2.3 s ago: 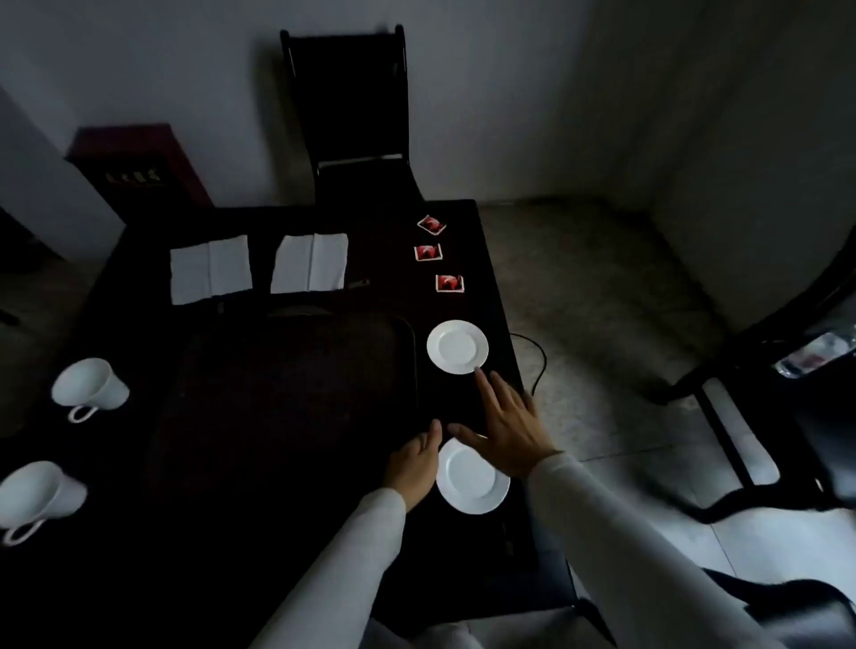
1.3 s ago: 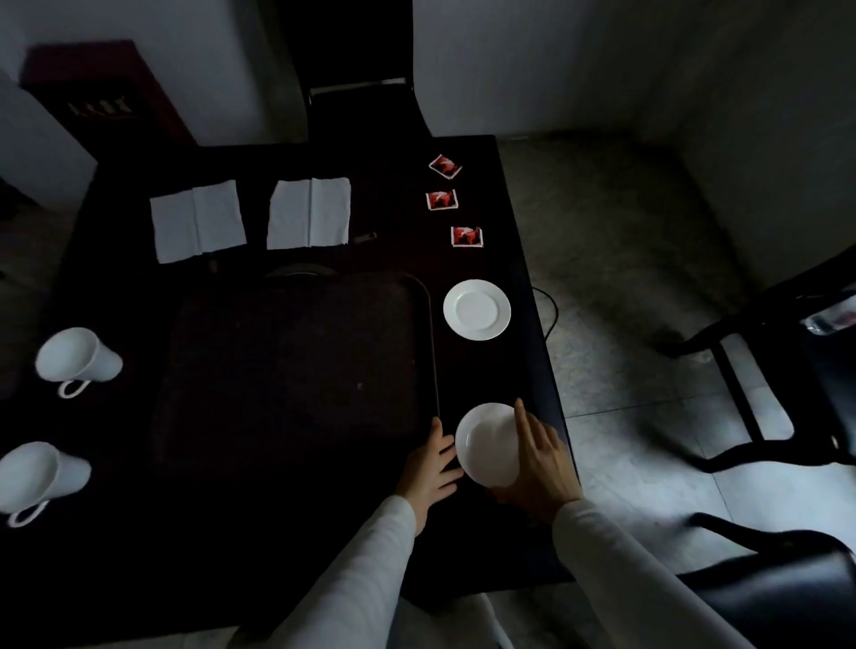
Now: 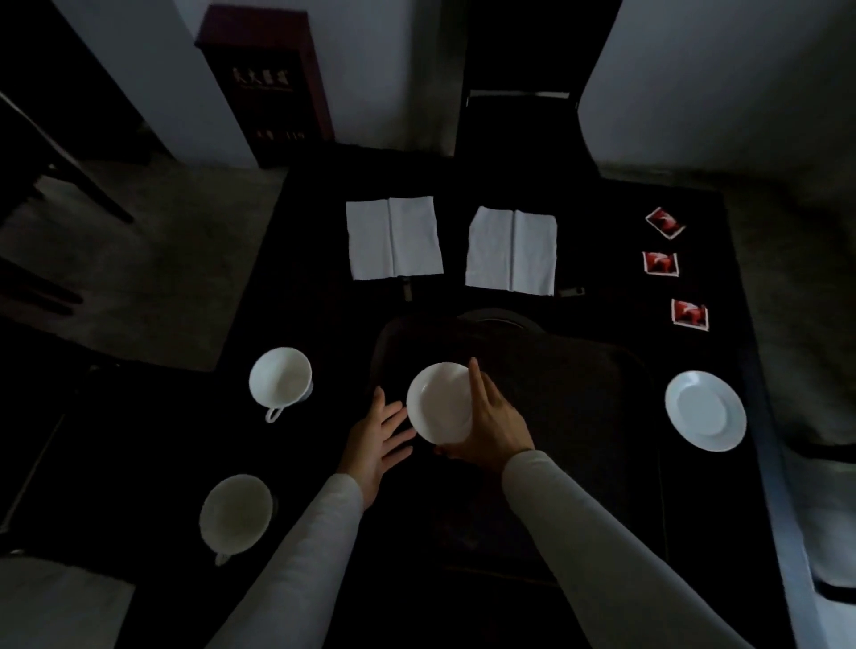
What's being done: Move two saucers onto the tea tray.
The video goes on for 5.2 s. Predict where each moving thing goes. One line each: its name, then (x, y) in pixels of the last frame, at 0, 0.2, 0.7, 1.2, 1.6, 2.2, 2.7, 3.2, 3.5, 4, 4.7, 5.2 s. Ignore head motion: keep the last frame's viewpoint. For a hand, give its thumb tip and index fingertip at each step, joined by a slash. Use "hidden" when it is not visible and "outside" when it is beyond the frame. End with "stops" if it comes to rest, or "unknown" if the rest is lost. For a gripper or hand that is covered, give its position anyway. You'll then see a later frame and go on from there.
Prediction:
white saucer: (444, 403) (435, 388) stops
white saucer: (705, 411) (705, 411) (705, 411) (705, 411) (705, 411) (701, 408) (700, 409) (695, 412) (675, 412) (611, 412) (577, 406) (573, 407)
left hand: (378, 389)/(403, 404) (370, 374)/(397, 390) (378, 387)/(401, 400) (492, 418)/(498, 429) (633, 410)/(624, 423) (704, 384)/(674, 395) (690, 386)/(667, 392) (673, 385)/(650, 395) (643, 391)/(624, 399) (571, 396)/(560, 403) (538, 395)/(524, 395) (537, 393)/(527, 395)
right hand: (433, 452)/(473, 356) (426, 435)/(465, 343) (421, 430)/(469, 343) (525, 436)/(562, 370) (658, 449)/(696, 386) (697, 443)/(736, 368) (703, 449)/(732, 367) (697, 459)/(726, 369) (678, 465)/(704, 366) (614, 465)/(635, 364) (578, 454)/(599, 358) (571, 452)/(599, 359)

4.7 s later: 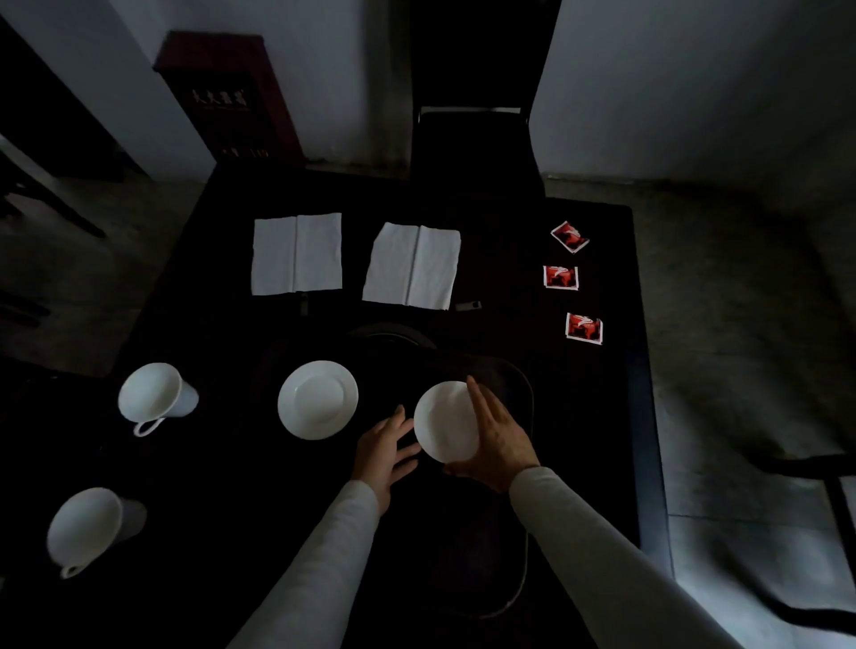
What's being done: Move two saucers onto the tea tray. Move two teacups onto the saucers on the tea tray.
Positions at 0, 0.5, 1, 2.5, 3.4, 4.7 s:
white teacup: (94, 527) (94, 527) (94, 527) (94, 527) (84, 527) (167, 491)
left hand: (402, 411)/(401, 411) (401, 409)/(403, 411) (406, 415)/(400, 411) (86, 512)/(87, 478) (48, 525)/(84, 526) (126, 485)/(167, 482)
right hand: (443, 471)/(472, 373) (438, 468)/(473, 375) (437, 462)/(478, 383) (151, 531)/(195, 442) (32, 572)/(130, 480) (127, 529)/(201, 441)

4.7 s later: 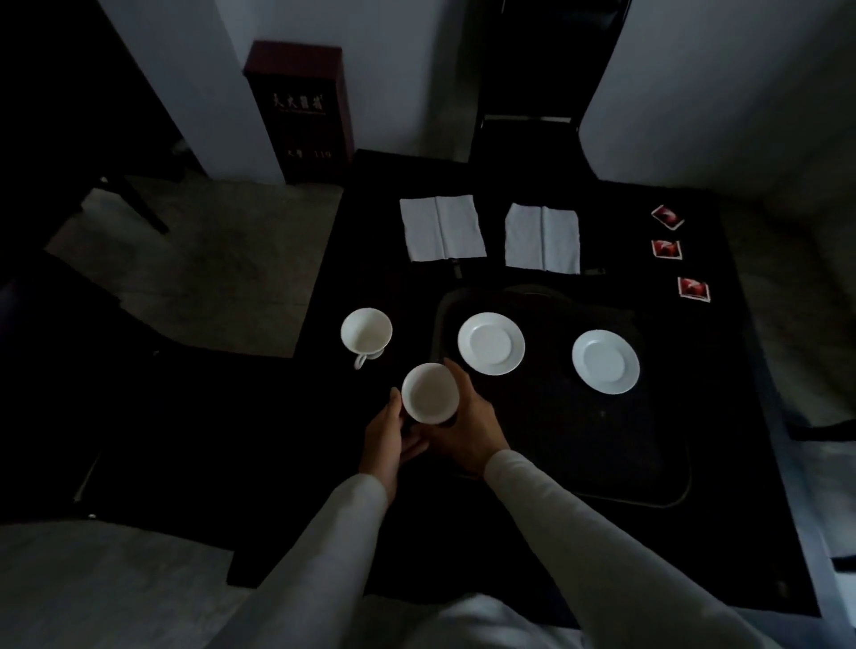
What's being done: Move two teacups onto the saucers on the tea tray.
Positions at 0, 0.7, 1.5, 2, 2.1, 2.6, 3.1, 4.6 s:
white teacup: (431, 396) (493, 358) (501, 331) stops
left hand: (397, 390)/(412, 396) (466, 349)/(470, 355) (481, 324)/(476, 330) (480, 328)/(475, 332) (481, 327)/(475, 333) (472, 319)/(468, 324) (395, 295)/(407, 303) (346, 325)/(355, 328)
right hand: (410, 422)/(446, 359) (476, 377)/(509, 333) (491, 347)/(510, 309) (487, 352)/(511, 316) (487, 352)/(510, 319) (501, 337)/(525, 313) (471, 290)/(481, 278) (350, 355)/(380, 321)

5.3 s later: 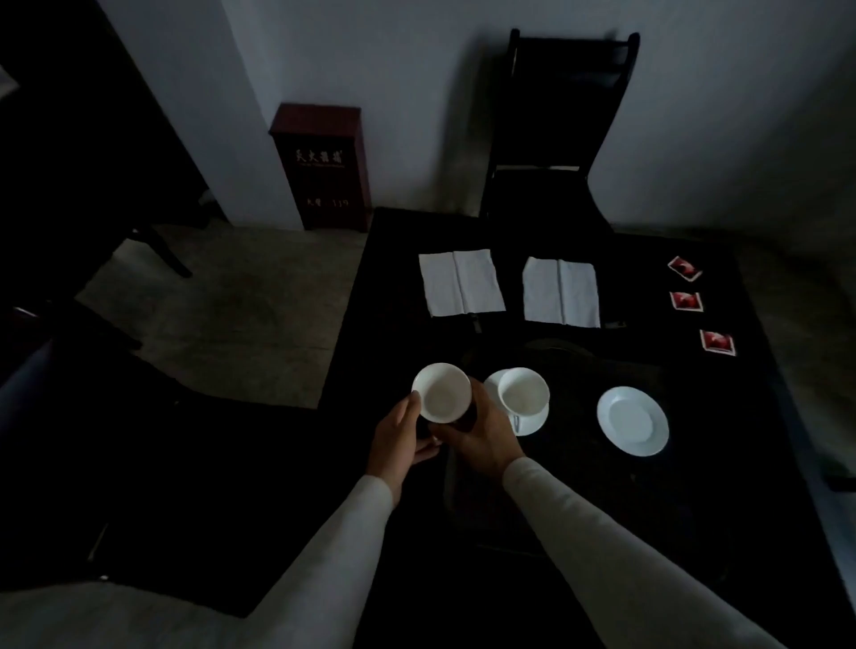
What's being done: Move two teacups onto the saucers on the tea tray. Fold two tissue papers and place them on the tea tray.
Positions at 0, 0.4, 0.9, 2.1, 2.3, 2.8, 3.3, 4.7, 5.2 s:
white teacup: (441, 395) (493, 418) (574, 432) (654, 417) (651, 417) (649, 417) stops
left hand: (416, 393)/(421, 388) (467, 418)/(476, 413) (557, 433)/(553, 427) (649, 427)/(654, 415) (646, 423)/(641, 413) (642, 422)/(637, 413) (642, 423)/(636, 414) (579, 325)/(581, 333) (577, 293)/(573, 289)
right hand: (430, 429)/(453, 381) (481, 456)/(506, 403) (570, 476)/(589, 418) (659, 445)/(667, 406) (659, 442)/(664, 404) (657, 441)/(664, 400) (656, 442)/(661, 401) (661, 354)/(670, 333) (599, 304)/(614, 298)

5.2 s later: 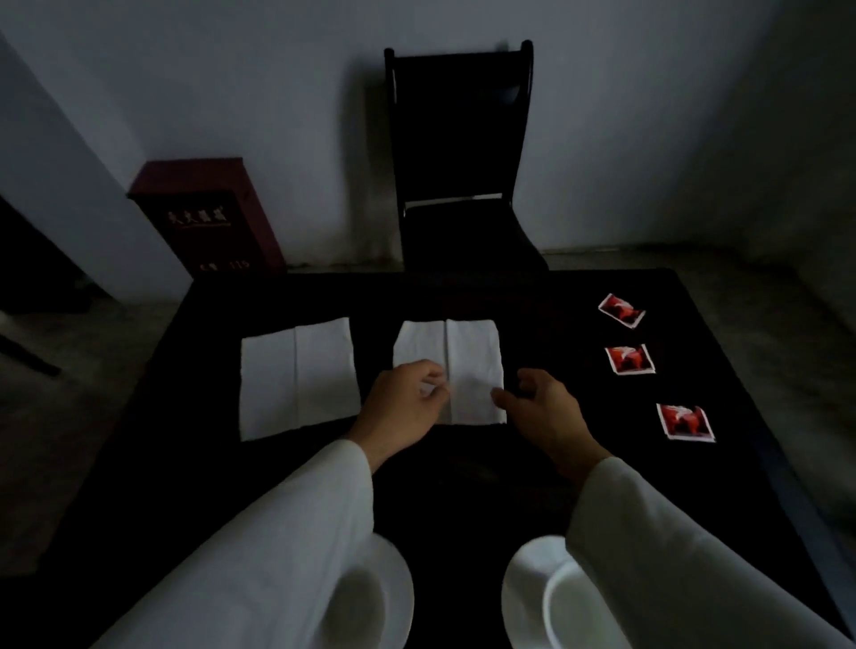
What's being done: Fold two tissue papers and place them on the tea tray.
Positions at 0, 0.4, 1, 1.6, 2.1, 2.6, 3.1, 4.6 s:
white tissue paper: (449, 371) (449, 371) (421, 370) (416, 371) (549, 343) hidden hidden outside
left hand: (447, 384)/(446, 374) (450, 380)/(447, 370) (397, 337)/(394, 341) (395, 349)/(393, 341) (482, 263)/(454, 244) unknown
right hand: (492, 390)/(519, 372) (483, 377)/(492, 391) (432, 355)/(442, 356) (421, 366)/(437, 368) (521, 279)/(512, 285) unknown

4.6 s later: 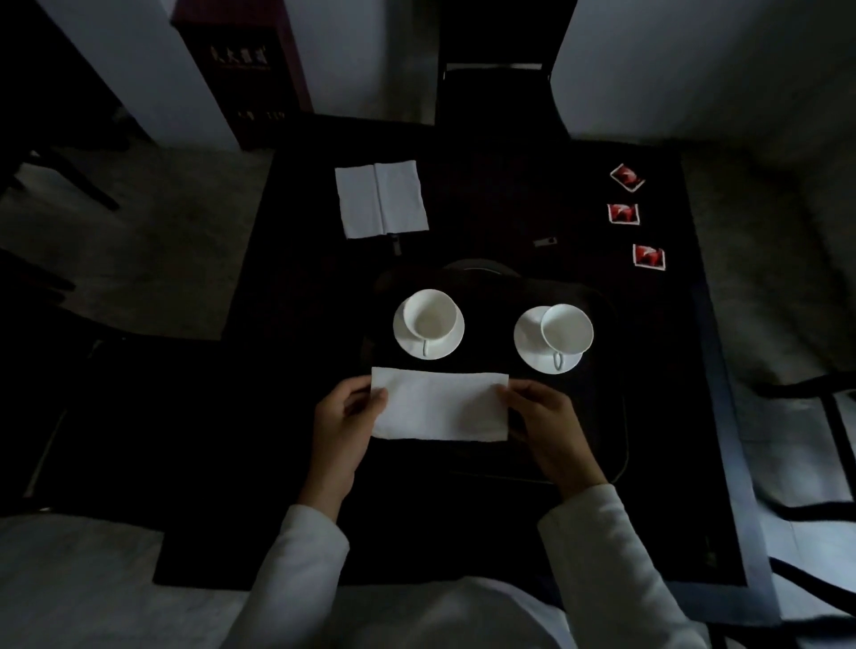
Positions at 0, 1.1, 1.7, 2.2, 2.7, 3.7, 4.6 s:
white tissue paper: (381, 199) (381, 199) (381, 199) (381, 199) (381, 199) (380, 183) (374, 184)
left hand: (382, 392)/(379, 382) (371, 400)/(369, 388) (371, 399)/(370, 391) (370, 399)/(367, 391) (355, 355)/(355, 348) (385, 217)/(381, 202) (379, 207)/(380, 207)
right hand: (499, 391)/(494, 390) (478, 401)/(477, 389) (476, 403)/(478, 394) (480, 406)/(484, 402) (500, 340)/(499, 337) (427, 208)/(445, 202) (393, 187)/(399, 181)

